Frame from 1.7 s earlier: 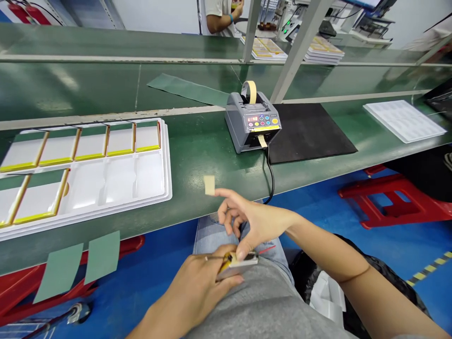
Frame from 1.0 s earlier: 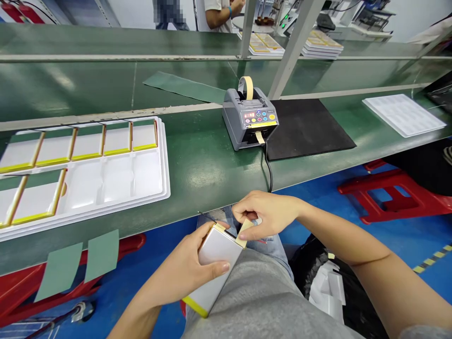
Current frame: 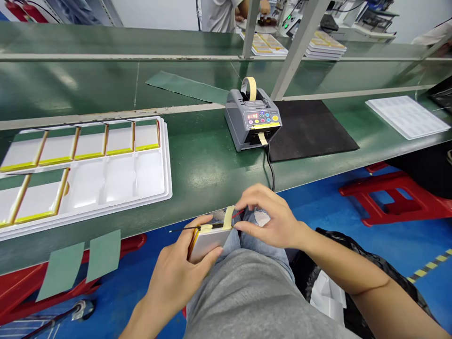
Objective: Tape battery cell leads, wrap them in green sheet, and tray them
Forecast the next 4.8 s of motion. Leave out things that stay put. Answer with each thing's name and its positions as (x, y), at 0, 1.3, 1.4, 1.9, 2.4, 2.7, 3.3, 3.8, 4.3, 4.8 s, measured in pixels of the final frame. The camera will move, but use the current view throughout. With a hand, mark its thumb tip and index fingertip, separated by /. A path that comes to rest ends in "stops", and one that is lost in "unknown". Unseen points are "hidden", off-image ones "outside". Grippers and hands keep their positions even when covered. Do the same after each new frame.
silver battery cell with yellow edges: (209, 243) (217, 251) (218, 252) (214, 248) (169, 291) (117, 304) (93, 313) (95, 312) (90, 314) (88, 315)
piece of yellow tape: (229, 218) (231, 235) (232, 235) (231, 235) hidden hidden hidden hidden hidden hidden
left hand: (217, 245)/(210, 221) (217, 254)/(221, 228) (219, 257)/(226, 230) (218, 252)/(215, 225) (176, 268)/(177, 254) (126, 283)/(131, 274) (103, 290)/(111, 275) (105, 288)/(113, 276) (103, 290)/(113, 275) (98, 288)/(108, 279)
right hand: (236, 227)/(235, 207) (235, 236)/(238, 241) (234, 241)/(240, 242) (232, 241)/(226, 232) (174, 261)/(180, 250) (123, 281)/(132, 264) (108, 271)/(110, 266) (107, 268)/(113, 268) (102, 262)/(112, 269) (98, 269)/(110, 268)

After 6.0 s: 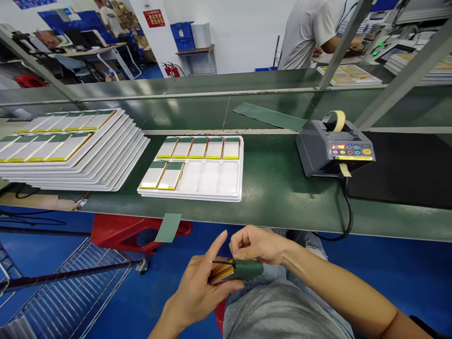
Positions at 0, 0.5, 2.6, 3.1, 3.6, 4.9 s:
silver battery cell with yellow edges: (227, 271) (217, 242) hidden hidden (185, 177) (185, 177)
small green sheet: (247, 269) (223, 224) hidden hidden (189, 166) (189, 166)
left hand: (241, 279)/(224, 231) (219, 223)/(220, 220) (288, 128)/(280, 145) unknown
right hand: (233, 258)/(240, 259) (243, 226)/(247, 226) unknown

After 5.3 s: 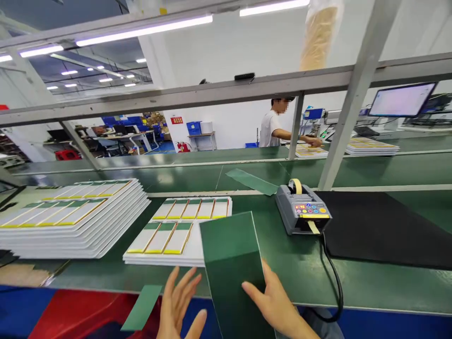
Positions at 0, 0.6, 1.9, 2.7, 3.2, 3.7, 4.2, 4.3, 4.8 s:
long backing sheet with green stickers: (234, 278) (199, 311) outside outside outside outside outside outside outside
right hand: (246, 281)/(246, 252) (214, 301)/(217, 305) (194, 310)/outside unknown

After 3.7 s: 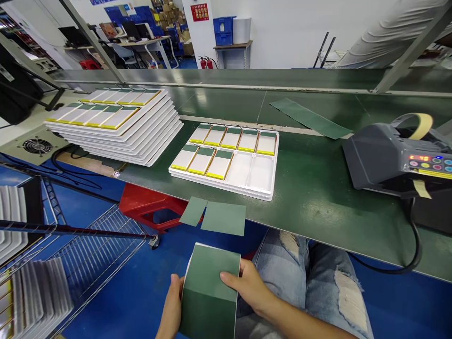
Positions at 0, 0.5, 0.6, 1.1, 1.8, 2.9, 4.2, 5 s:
long backing sheet with green stickers: (210, 294) (261, 276) (265, 271) (271, 264) (271, 278) (349, 314) (336, 292) outside
wide green sticker sheet: hidden hidden hidden (272, 227) (274, 229) (349, 251) stops
wide green sticker sheet with slit: hidden hidden hidden hidden hidden (347, 273) (333, 248) (334, 247)
left hand: (180, 267)/(204, 272) (253, 260)/(251, 257) (259, 255)/(256, 256) (261, 252)/(261, 253) (248, 266)/(254, 269) (334, 273)/(326, 277) (317, 273)/(308, 263) unknown
right hand: (220, 273)/(216, 266) (273, 263)/(266, 265) (279, 268)/(271, 264) (285, 247)/(282, 263) (287, 283)/(274, 254) (373, 300)/(352, 297) (368, 303)/(343, 266) (355, 328)/(341, 328)

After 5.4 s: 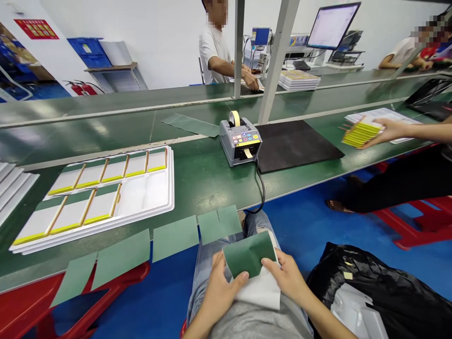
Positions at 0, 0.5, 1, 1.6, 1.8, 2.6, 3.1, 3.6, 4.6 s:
long backing sheet with green stickers: (254, 271) (278, 246) (273, 245) (275, 250) (277, 254) (280, 229) (282, 212) (351, 223) (328, 235)
wide green sticker sheet: (249, 254) (272, 223) (263, 213) (259, 212) (255, 211) (259, 208) stops
wide green sticker sheet: hidden hidden hidden hidden hidden hidden (335, 270) (380, 237) (345, 204)
left hand: (246, 269)/(238, 249) (269, 236)/(268, 229) (259, 224)/(257, 241) (255, 218)/(258, 239) (255, 219)/(261, 237) unknown
right hand: (262, 258)/(258, 260) (287, 227)/(278, 223) (276, 217)/(273, 222) (273, 210)/(274, 198) (263, 213)/(257, 202) (312, 204)/(302, 200) (328, 251)/(305, 235) (366, 234)/(379, 211) (356, 217)/(339, 214)

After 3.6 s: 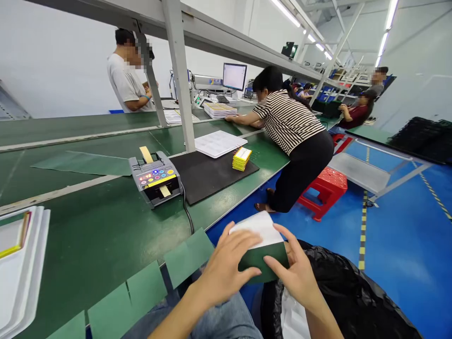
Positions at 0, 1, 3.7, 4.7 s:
long backing sheet with green stickers: (258, 245) (250, 261) hidden hidden
wide green sticker sheet: (264, 262) (250, 230) (224, 223) (224, 223)
left hand: (262, 274)/(263, 243) (241, 236)/(240, 248) unknown
right hand: (268, 252)/(275, 223) (263, 234)/(256, 233) (252, 176)/(262, 165) (239, 167)/(250, 158)

